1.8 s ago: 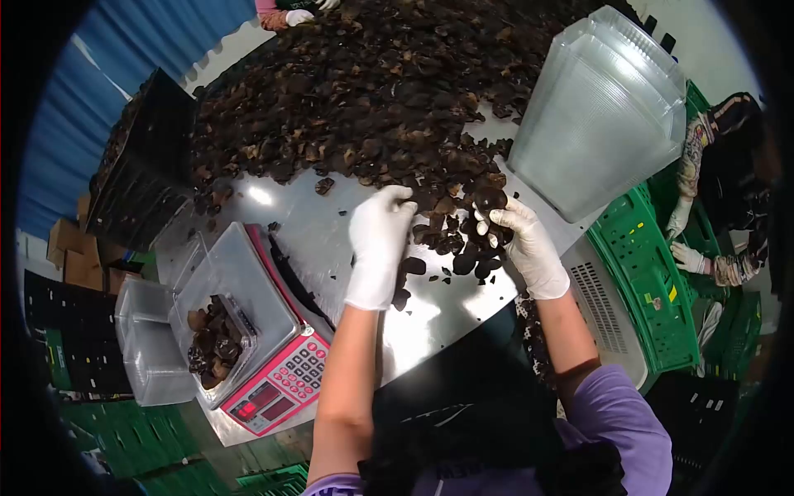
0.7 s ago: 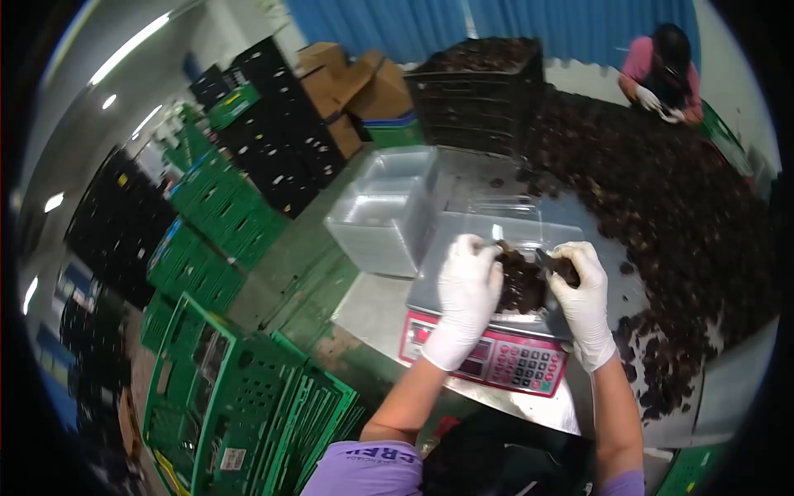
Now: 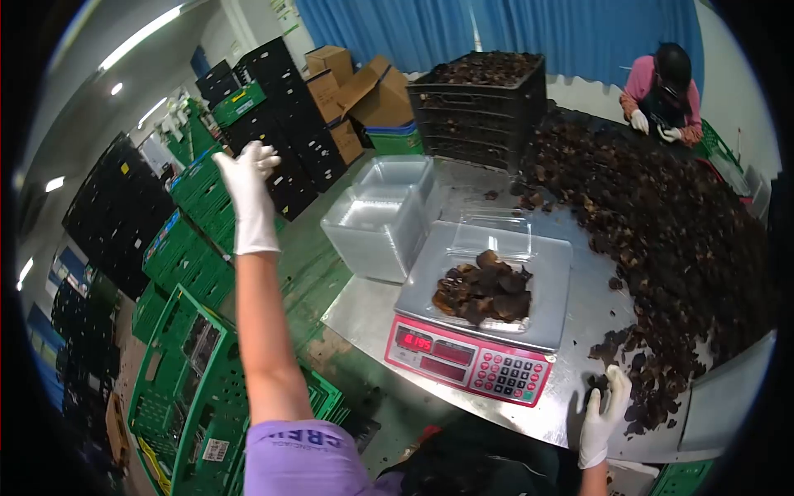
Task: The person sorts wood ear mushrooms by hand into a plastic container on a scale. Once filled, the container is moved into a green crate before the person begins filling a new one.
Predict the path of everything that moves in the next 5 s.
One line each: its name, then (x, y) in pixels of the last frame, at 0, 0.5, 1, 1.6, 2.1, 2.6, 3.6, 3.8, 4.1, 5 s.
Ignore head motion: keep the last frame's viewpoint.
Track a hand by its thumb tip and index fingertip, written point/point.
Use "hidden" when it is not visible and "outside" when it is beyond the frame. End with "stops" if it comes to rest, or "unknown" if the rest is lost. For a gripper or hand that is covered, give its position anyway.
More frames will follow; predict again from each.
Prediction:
left hand: (254, 144)/(227, 152) (267, 137)/(268, 132) (591, 441)/(601, 430) outside (565, 482)/(581, 472) (553, 478)/(569, 472) (552, 470)/(561, 468) (554, 471)/(562, 470) (554, 471)/(563, 469) (614, 423)/(629, 402)
right hand: (596, 398)/(609, 372) (589, 425)/(603, 408) (606, 421)/(622, 407) (571, 469)/(595, 426) (534, 446)/(559, 380) (490, 495)/(490, 481) unknown

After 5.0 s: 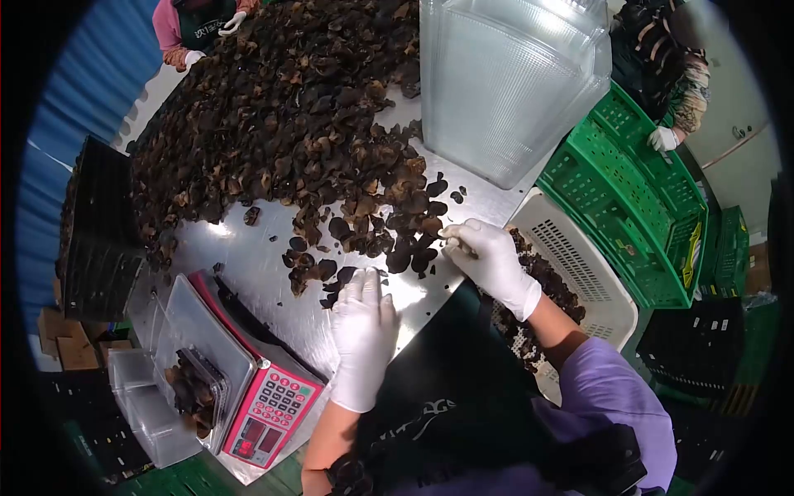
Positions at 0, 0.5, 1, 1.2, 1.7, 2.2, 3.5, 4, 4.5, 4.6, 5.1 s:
handful of wood ear mushrooms: hidden hidden hidden (466, 204) (443, 190) (469, 213) (434, 173) (378, 155) (155, 328) (148, 359) hidden
handful of wood ear mushrooms: hidden hidden hidden hidden (343, 227) (355, 213) (319, 205) (285, 323) (154, 412) (163, 400) hidden
left hand: (387, 302)/(371, 275) (515, 353)/(521, 324) (393, 286)/(396, 276) (413, 210)/(403, 204) (320, 224)/(334, 207) (362, 214)/(353, 210) (307, 184)/(315, 185) (258, 303)/(277, 295) (146, 407)/(151, 407) (159, 397)/(160, 395) (163, 424)/(150, 411)
right hand: (454, 250)/(449, 238) (482, 235)/(478, 224) (450, 215)/(454, 211) (473, 203)/(469, 192) (446, 196)/(445, 187) (466, 207)/(447, 191) (428, 171)/(425, 165) (366, 154)/(371, 144) (152, 327)/(148, 324) (148, 365)/(142, 360) (171, 400)/(148, 382)

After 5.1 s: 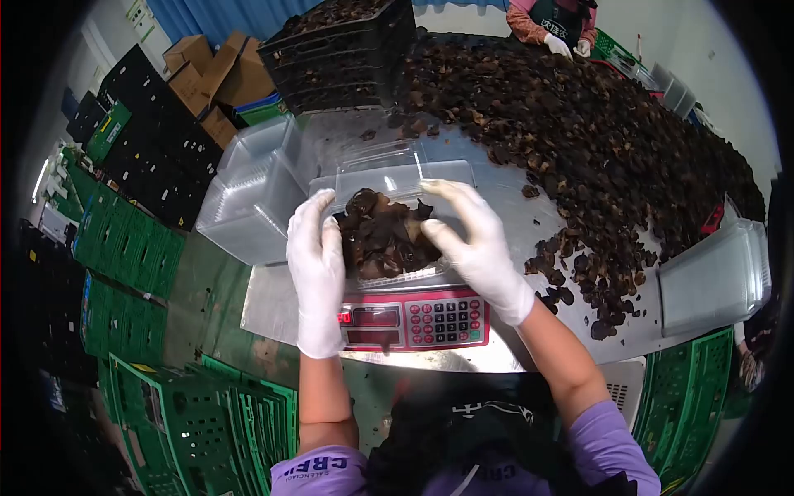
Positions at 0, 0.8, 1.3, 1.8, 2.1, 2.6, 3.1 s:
single wood ear mushroom: hidden hidden hidden (365, 202) (311, 176) (250, 199) (250, 199)
left hand: (338, 224)/(340, 201) (553, 392)/(560, 377) (425, 348)/(437, 335) (368, 205)/(362, 189) (306, 174)/(305, 168) (297, 203)/(296, 189) (276, 183)/(321, 188)
right hand: (430, 230)/(427, 192) (394, 421)/(396, 411) (523, 310)/(520, 306) (488, 274)/(484, 263) (508, 276)/(506, 267) (482, 271)/(470, 250) (461, 263)/(446, 249)

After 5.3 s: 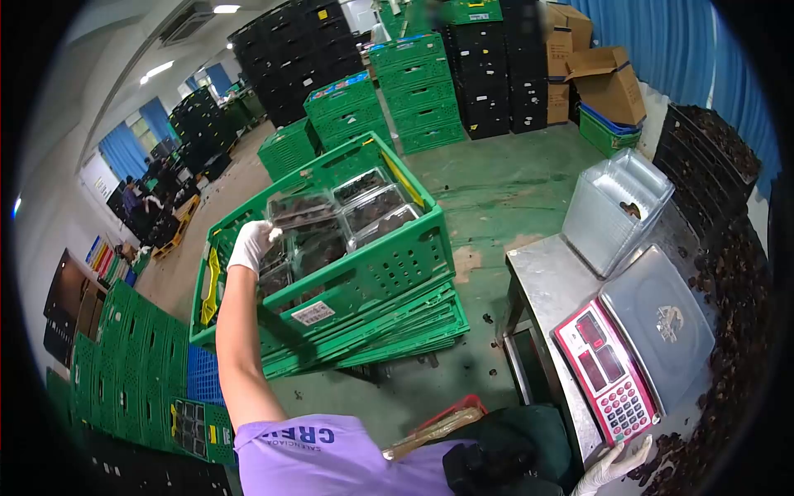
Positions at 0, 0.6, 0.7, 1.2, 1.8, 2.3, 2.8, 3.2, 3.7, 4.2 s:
clear plastic clamshell container: (620, 201) (620, 201) (620, 201) (620, 201) (624, 204) (686, 268) (664, 331) stops
single wood ear mushroom: (631, 210) (631, 210) (631, 210) (631, 210) (631, 210) (684, 275) (655, 332) stops
left hand: (276, 229)/(273, 236) (449, 72)/(427, 52) (482, 40)/(470, 32) (665, 214)/(691, 198) (607, 200)/(611, 198) (675, 314)/(683, 319) (631, 471)/(666, 437) outside/(639, 475) outside/(630, 481) (616, 485)/(651, 450)
right hand: (628, 445)/(650, 438) (619, 466)/(643, 459) (619, 481)/(643, 476) outside outside stops

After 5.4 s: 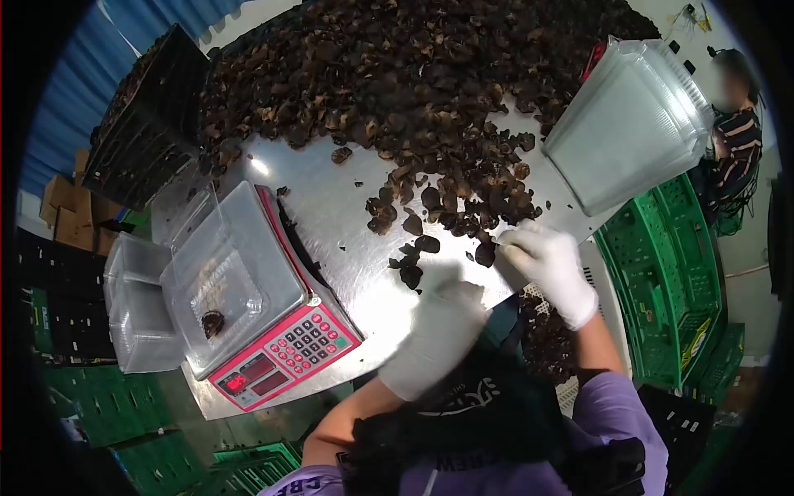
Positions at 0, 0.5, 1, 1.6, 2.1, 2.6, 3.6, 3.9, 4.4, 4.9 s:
dark mushroom scraps: (408, 265) (408, 265) (394, 268) (441, 265) hidden hidden hidden hidden hidden hidden
handful of wood ear mushrooms: hidden hidden hidden hidden (377, 216) (385, 166) (347, 151) (192, 306) (203, 326) (203, 326)
handful of wood ear mushrooms: hidden hidden hidden hidden (437, 196) (486, 168) (429, 146) (414, 150) (347, 182) (194, 282)
left hand: (481, 311)/(478, 300) (407, 284)/(389, 276) (391, 275)/(389, 253) (446, 263)/(440, 261) (390, 211)/(392, 206) (387, 162)/(390, 166) (359, 149)/(351, 143) (201, 296)/(193, 291) (170, 335)/(164, 324) (196, 325)/(171, 292)
right hand: (509, 250)/(507, 246) (449, 215)/(437, 206) (428, 254)/(429, 240) (559, 250)/(554, 238) (432, 202)/(442, 192) (474, 166)/(469, 162) (419, 158)/(422, 151) (415, 152)/(417, 152) (334, 169)/(322, 181) (189, 296)/(203, 291)

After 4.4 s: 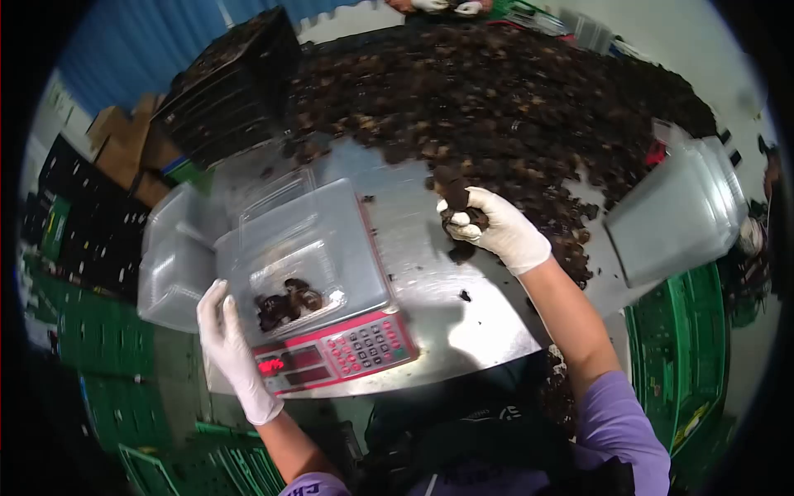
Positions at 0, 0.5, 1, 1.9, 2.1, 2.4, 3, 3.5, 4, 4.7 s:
handful of wood ear mushrooms: (463, 211) (283, 257) hidden hidden hidden hidden hidden hidden hidden hidden
handful of wood ear mushrooms: hidden hidden hidden hidden hidden hidden (612, 287) (564, 256) (625, 276) (615, 278)
handful of wood ear mushrooms: hidden hidden hidden hidden hidden hidden (506, 263) (548, 294) (549, 275) (549, 253)
left hand: (228, 300)/(224, 287) (269, 299)/(253, 259) (277, 312)/(267, 299) (559, 421)/(583, 394) (537, 365)/(549, 342) (509, 330)/(497, 290) (517, 261)/(517, 261) (544, 291)/(550, 286) (546, 244)/(548, 241) (554, 257)/(551, 244)
right hand: (455, 196)/(441, 203) (275, 269)/(289, 268) (540, 376)/(536, 370) (487, 230)/(482, 205) (592, 280)/(592, 268) (539, 318)/(556, 289) (627, 282)/(610, 271) (559, 262)/(565, 246) (640, 266)/(630, 261) (615, 266)/(609, 262)

